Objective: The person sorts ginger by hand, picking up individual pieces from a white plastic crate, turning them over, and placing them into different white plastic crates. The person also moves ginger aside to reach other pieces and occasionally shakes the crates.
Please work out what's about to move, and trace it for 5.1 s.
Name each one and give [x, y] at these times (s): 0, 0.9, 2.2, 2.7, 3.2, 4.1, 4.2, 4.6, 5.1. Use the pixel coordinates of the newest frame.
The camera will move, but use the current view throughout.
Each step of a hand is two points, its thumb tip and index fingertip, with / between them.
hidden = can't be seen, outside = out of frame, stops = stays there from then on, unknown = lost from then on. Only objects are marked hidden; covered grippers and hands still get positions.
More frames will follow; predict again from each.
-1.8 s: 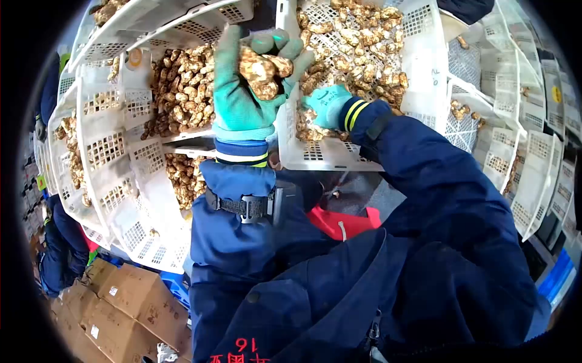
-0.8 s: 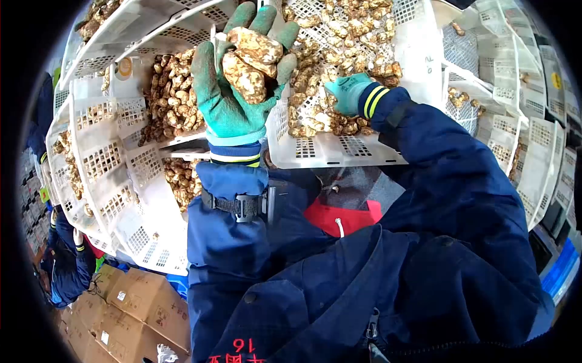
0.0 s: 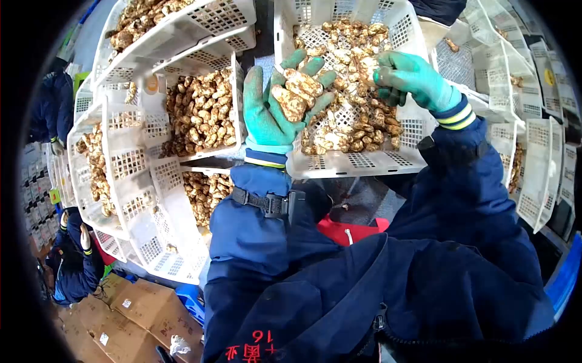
handful of large ginger pieces: [296, 93] [348, 106] hidden hidden hidden hidden hidden hidden hidden
pale ginger piece: [367, 70] [417, 53] hidden hidden hidden hidden hidden hidden hidden
left hand: [256, 71]/[302, 55] [349, 87]/[358, 84] [404, 107]/[407, 112] [395, 128]/[396, 122] [392, 115]/[396, 105] [400, 109]/[403, 105] [406, 132]/[403, 130] [391, 148]/[392, 147] [373, 82]/[383, 84]
right hand: [377, 73]/[374, 77] [413, 61]/[410, 62] [484, 111]/[483, 104] [485, 111]/[484, 104] [481, 107]/[479, 99] [480, 104]/[477, 98] [479, 105]/[476, 98] [481, 106]/[478, 100] [478, 102]/[472, 94]

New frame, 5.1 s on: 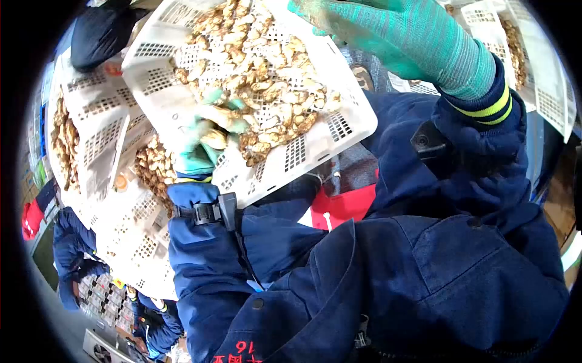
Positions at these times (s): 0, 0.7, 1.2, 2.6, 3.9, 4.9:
handful of knobby ginger pieces: [216, 125] [217, 127] [217, 128] [155, 195] [224, 169] [220, 166]
left hand: [201, 119]/[225, 95] [242, 110]/[237, 89] [224, 130]/[228, 114] [126, 193]/[135, 163] [208, 156]/[227, 131] [210, 156]/[227, 129]
right hand: [323, 29]/[307, 20] [316, 49]/[293, 35] [291, 59]/[267, 50] [264, 73]/[260, 61] [215, 39]/[206, 33] [234, 10]/[226, 2]

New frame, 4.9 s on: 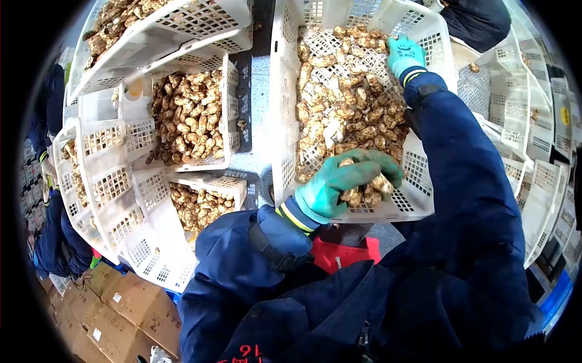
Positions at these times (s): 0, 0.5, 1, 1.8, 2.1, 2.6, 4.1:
handful of knobby ginger pieces: [366, 186] [349, 160] [354, 171] [331, 176] [331, 177] [348, 176] hidden
rounded ginger piece: hidden hidden hidden [368, 132] [374, 139] [383, 119] hidden
left hand: [374, 174]/[394, 163] [343, 140]/[354, 126] [356, 145]/[378, 148] [303, 134]/[357, 122] [299, 137]/[357, 128] [312, 138]/[368, 126] [277, 106]/[317, 102]
right hand: [395, 52]/[393, 40] [364, 153]/[356, 124] [364, 54]/[368, 42] [370, 150]/[366, 122] [387, 157]/[384, 122] [411, 143]/[392, 131] [519, 277]/[523, 267]

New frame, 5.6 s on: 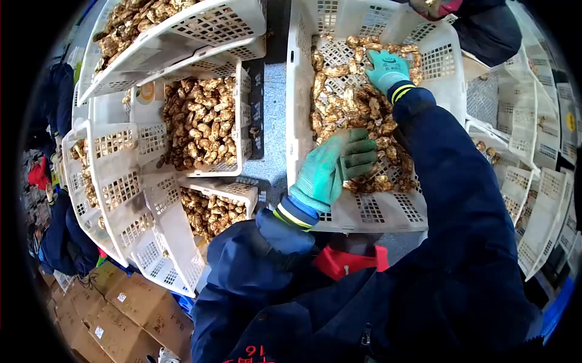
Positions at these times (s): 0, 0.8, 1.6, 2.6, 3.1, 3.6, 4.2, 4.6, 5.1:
handful of slender ginger pieces: hidden [333, 161] [379, 205] [386, 223] [369, 188] [372, 197] [366, 200] [374, 224] [377, 234]
left hand: [343, 134]/[363, 133] [331, 125]/[357, 133] [384, 188]/[404, 187] [392, 210]/[412, 199] [360, 156]/[388, 162] [360, 160]/[394, 191] [367, 168]/[386, 186] [384, 226]/[394, 212] [395, 222]/[410, 215]
right hand: [369, 65]/[373, 52] [359, 68]/[358, 55] [357, 116]/[349, 108] [353, 109]/[359, 98] [381, 120]/[375, 110] [365, 124]/[365, 119] [363, 134]/[367, 128] [383, 128]/[384, 128] [418, 148]/[414, 133]

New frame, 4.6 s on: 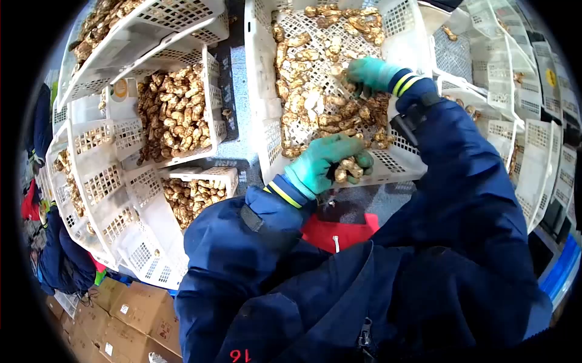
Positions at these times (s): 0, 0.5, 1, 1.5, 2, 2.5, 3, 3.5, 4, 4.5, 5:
handful of slender ginger pieces: [348, 169] [351, 175] [342, 163] [339, 155] [348, 175] [339, 156] [353, 198] [359, 203] [361, 185] [415, 197] [518, 254]
small brown ginger piece: hidden hidden hidden hidden hidden hidden hidden hidden [410, 90] [545, 240] [521, 279]
left hand: [360, 169]/[367, 153] [368, 157]/[384, 153] [345, 133]/[363, 130] [346, 130]/[367, 125] [364, 161]/[383, 163] [325, 127]/[361, 128] [371, 169]/[395, 175] [373, 175]/[397, 183] [367, 144]/[392, 148] [429, 149]/[461, 142] [551, 240]/[556, 220]
right hand: [349, 83]/[350, 84] [382, 89]/[377, 77] [346, 83]/[354, 87] [362, 86]/[337, 79] [328, 72]/[332, 65] [363, 115]/[351, 90] [311, 86]/[307, 80] [293, 120]/[290, 107] [415, 70]/[383, 75] [553, 242]/[550, 221] [526, 282]/[527, 267]

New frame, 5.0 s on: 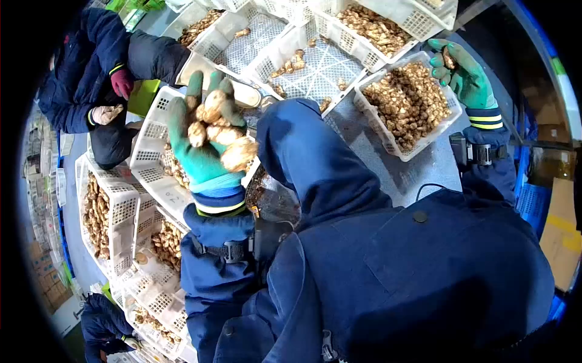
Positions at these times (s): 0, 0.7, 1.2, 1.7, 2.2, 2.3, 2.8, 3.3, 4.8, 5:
left hand: [178, 104]/[195, 73] [227, 104]/[242, 90] [164, 210]/[172, 196] [185, 201]/[193, 191] [171, 225]/[178, 213] [171, 232]/[177, 220] [168, 237]/[173, 221] [176, 210]/[182, 200] [164, 211]/[166, 203] [189, 195]/[190, 189]
right hand: [456, 51]/[433, 43] [422, 66]/[415, 66] [356, 168]/[348, 161] [302, 146]/[295, 140] [225, 169]/[218, 162] [225, 168]/[218, 162] [236, 166]/[226, 158] [219, 161]/[211, 154] [180, 145]/[172, 146] [182, 132]/[173, 135]

